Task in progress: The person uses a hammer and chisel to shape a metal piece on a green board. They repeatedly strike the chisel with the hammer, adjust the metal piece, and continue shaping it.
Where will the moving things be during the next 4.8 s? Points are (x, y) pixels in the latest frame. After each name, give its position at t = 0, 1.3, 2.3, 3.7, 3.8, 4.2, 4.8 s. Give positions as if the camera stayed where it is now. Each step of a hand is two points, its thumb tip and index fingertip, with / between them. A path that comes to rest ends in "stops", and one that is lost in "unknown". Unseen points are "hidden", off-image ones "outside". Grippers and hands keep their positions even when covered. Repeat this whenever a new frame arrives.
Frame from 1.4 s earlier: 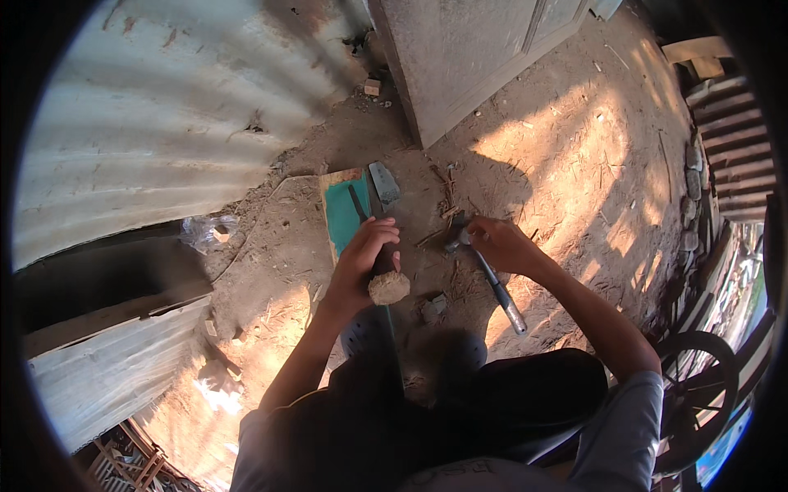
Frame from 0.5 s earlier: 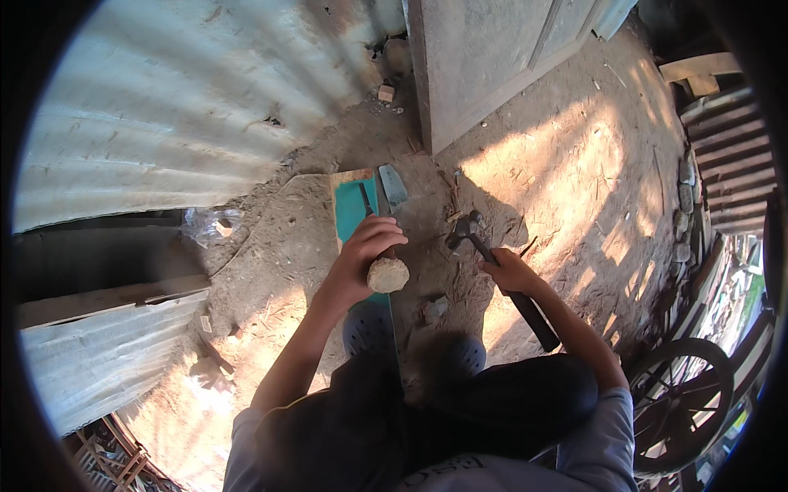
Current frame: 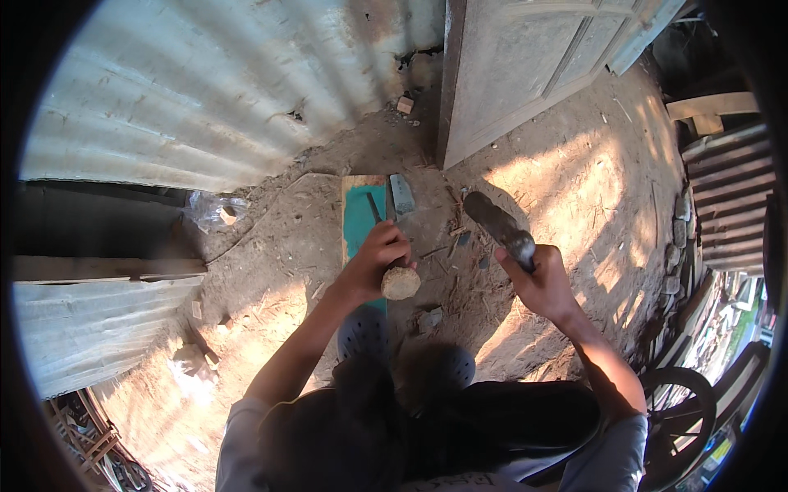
ball-peen hammer: (511, 239) (465, 336) (469, 337) (475, 335) (461, 321) (466, 330) (470, 321)
left hand: (411, 267)/(399, 264) (411, 264)/(403, 255) (413, 271)/(407, 264) (416, 276)/(408, 267) (415, 274)/(407, 264) (409, 272)/(403, 263) (417, 282)/(413, 272)
right hand: (501, 259)/(507, 268) (440, 346)/(450, 339) (447, 345)/(442, 337) (455, 339)/(452, 325) (448, 319)/(449, 311) (457, 340)/(450, 329) (456, 322)/(470, 320)

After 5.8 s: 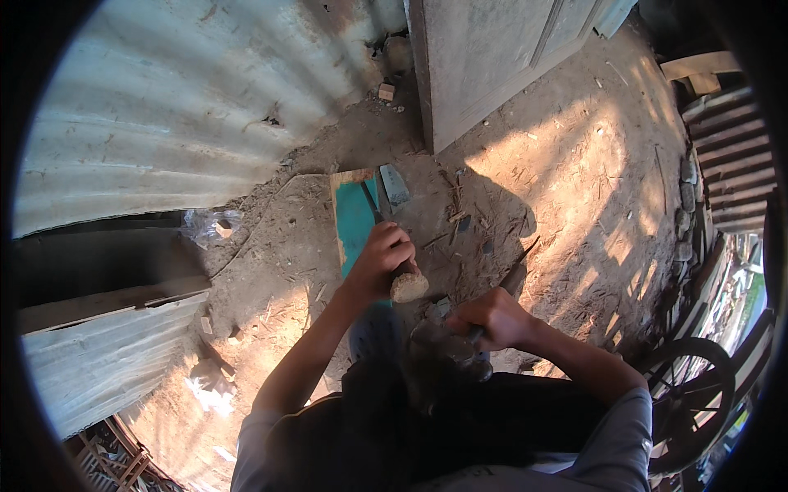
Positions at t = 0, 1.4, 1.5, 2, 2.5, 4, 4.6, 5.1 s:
ball-peen hammer: (478, 330) (459, 322) (472, 338) (480, 332) (471, 321) (543, 228) (554, 221) (497, 232)
wooden-handled chisel: (390, 245) (388, 248) (388, 250) (395, 254) (391, 256) (402, 188) (409, 182) (406, 192)
left hand: (417, 271)/(408, 261) (414, 273)/(404, 267) (413, 271)/(403, 265) (413, 278)/(409, 270) (409, 277)/(409, 274) (428, 195)/(425, 175) (439, 186)/(432, 169) (436, 203)/(432, 188)
right hand: (469, 338)/(454, 325) (445, 338)/(451, 328) (451, 338)/(452, 325) (461, 339)/(453, 329) (466, 325)/(457, 314) (542, 219)/(528, 217) (544, 201)/(529, 210) (494, 221)/(490, 228)

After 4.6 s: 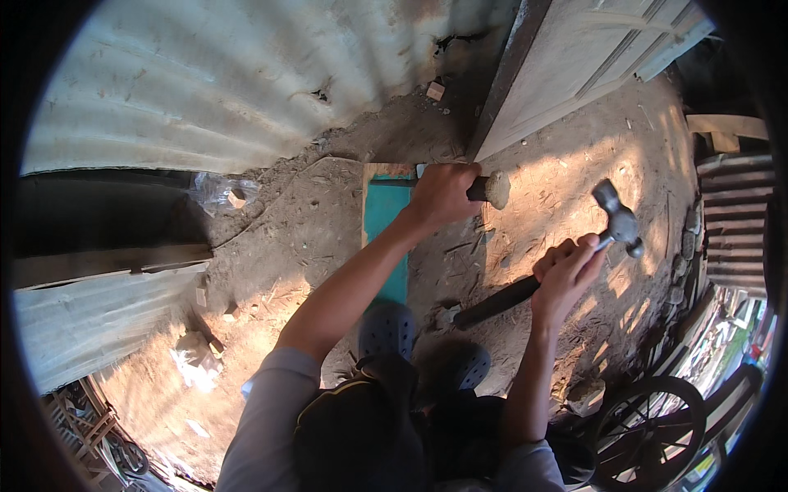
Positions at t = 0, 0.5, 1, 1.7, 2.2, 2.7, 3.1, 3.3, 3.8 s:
ball-peen hammer: (585, 252) (528, 251) (588, 270) (571, 273) (574, 285) (519, 273) (516, 283) (574, 305) (499, 262)
wooden-handled chisel: (448, 187) (442, 196) (436, 214) (441, 207) (442, 211) (428, 216) (422, 210) (422, 213) (415, 209)
left hand: (477, 197)/(474, 178) (470, 212)/(468, 196) (464, 234)/(470, 212) (466, 220)/(469, 196) (466, 231)/(466, 207) (454, 234)/(456, 215) (451, 223)/(453, 200) (453, 224)/(453, 207) (444, 229)/(444, 210)
right hand: (580, 232)/(563, 237) (529, 241)/(521, 246) (605, 255)/(588, 269) (583, 259)/(565, 273) (597, 269)/(576, 275) (525, 268)/(516, 282) (536, 276)/(523, 286) (603, 291)/(584, 295) (514, 258)/(506, 270)

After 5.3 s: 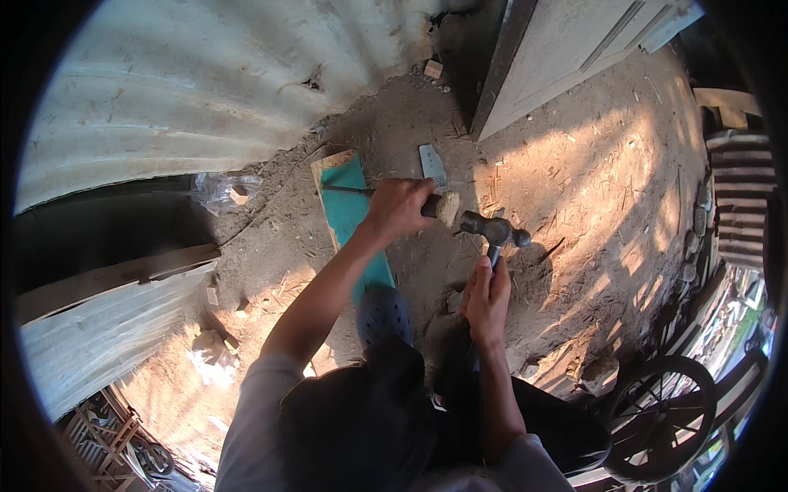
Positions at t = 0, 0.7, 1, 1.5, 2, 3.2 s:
ball-peen hammer: (490, 261) (548, 277) (548, 277) (541, 262) (508, 228) (545, 219)
wooden-handled chisel: (399, 199) (390, 229) (354, 200) (304, 214) (303, 198) (312, 155)
left hand: (429, 211)/(430, 192) (408, 258)/(419, 246) (369, 234)/(376, 216) (336, 205)/(323, 195) (330, 184)/(320, 178) (326, 160)/(319, 166)
right hand: (490, 255)/(483, 269) (566, 260)/(549, 269) (563, 261)/(545, 270) (552, 247)/(535, 258) (514, 207)/(500, 225) (559, 196)/(537, 209)

